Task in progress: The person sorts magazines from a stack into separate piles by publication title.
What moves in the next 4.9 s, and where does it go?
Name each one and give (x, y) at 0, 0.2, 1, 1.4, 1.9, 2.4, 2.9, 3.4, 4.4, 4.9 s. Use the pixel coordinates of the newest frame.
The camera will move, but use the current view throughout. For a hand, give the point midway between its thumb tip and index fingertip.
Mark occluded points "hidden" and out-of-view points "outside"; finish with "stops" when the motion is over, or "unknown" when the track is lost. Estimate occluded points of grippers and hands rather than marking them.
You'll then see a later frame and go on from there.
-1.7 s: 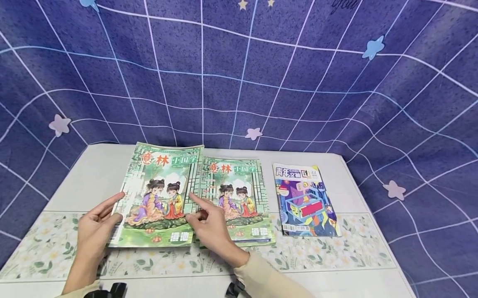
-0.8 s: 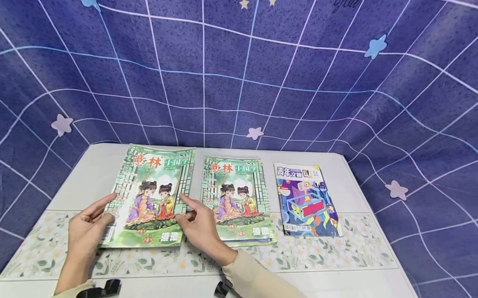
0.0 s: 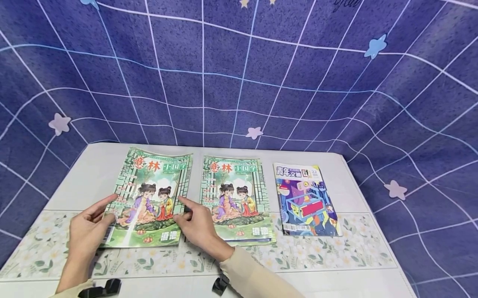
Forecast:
left hand: (108, 205) (109, 204) (109, 206) (109, 205) (110, 204) (110, 205) (108, 203) (106, 202) (107, 199) (118, 198)
right hand: (170, 206) (171, 206) (176, 206) (173, 209) (169, 212) (170, 212) (170, 213) (171, 210) (182, 207) (190, 208)

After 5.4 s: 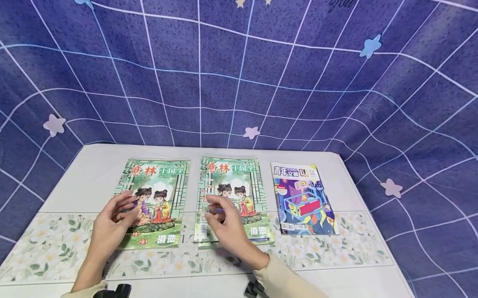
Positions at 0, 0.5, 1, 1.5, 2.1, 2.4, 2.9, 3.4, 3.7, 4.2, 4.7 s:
left hand: (130, 200) (144, 201) (157, 203) (165, 205) (174, 206) (177, 208) (182, 210) (186, 213) (186, 213) (189, 214) (192, 216)
right hand: (201, 207) (210, 205) (220, 205) (228, 205) (240, 206) (243, 206) (250, 206) (257, 206) (260, 206) (260, 208) (259, 211)

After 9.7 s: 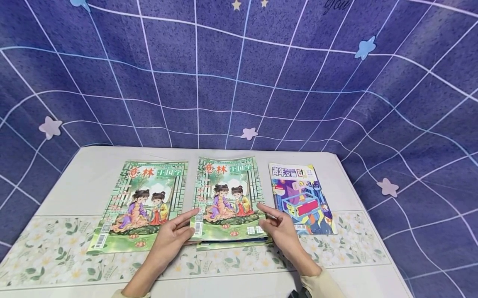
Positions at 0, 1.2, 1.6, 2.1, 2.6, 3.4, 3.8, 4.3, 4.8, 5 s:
green Yilin magazine with two girls on the cover: (227, 197) (226, 196) (223, 195) (218, 194) (210, 192) (193, 192) (188, 192) (180, 193) (172, 194) (169, 194)
left hand: (192, 217) (190, 217) (185, 217) (180, 218) (170, 216) (152, 215) (144, 215) (136, 216) (126, 217) (123, 218)
right hand: (253, 214) (252, 213) (249, 213) (243, 215) (235, 214) (219, 212) (212, 214) (204, 215) (196, 217) (193, 216)

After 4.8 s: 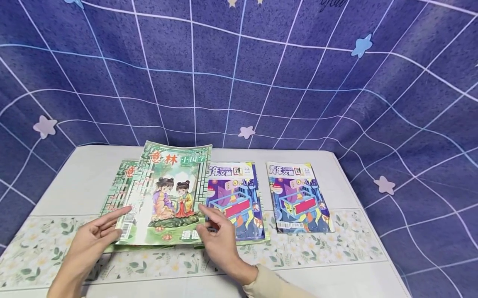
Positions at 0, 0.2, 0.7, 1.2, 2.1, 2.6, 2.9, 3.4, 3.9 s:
green Yilin magazine with two girls on the cover: (169, 194) (166, 194) (161, 196) (156, 199) (154, 203) (154, 203) (154, 203) (151, 203) (149, 202)
left hand: (123, 217) (119, 218) (114, 219) (110, 220) (110, 222) (110, 224) (110, 225) (103, 224) (99, 220)
right hand: (193, 216) (190, 216) (184, 217) (179, 217) (177, 218) (179, 217) (183, 216) (179, 217) (176, 218)

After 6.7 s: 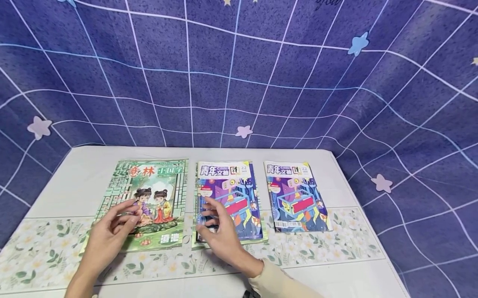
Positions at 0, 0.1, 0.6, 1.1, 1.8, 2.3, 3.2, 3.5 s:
left hand: (132, 208) (135, 208) (156, 210) (175, 212) (185, 210) (190, 211) stops
right hand: (195, 212) (198, 212) (204, 212) (211, 212) (224, 210) (231, 211) (246, 207) (248, 207)

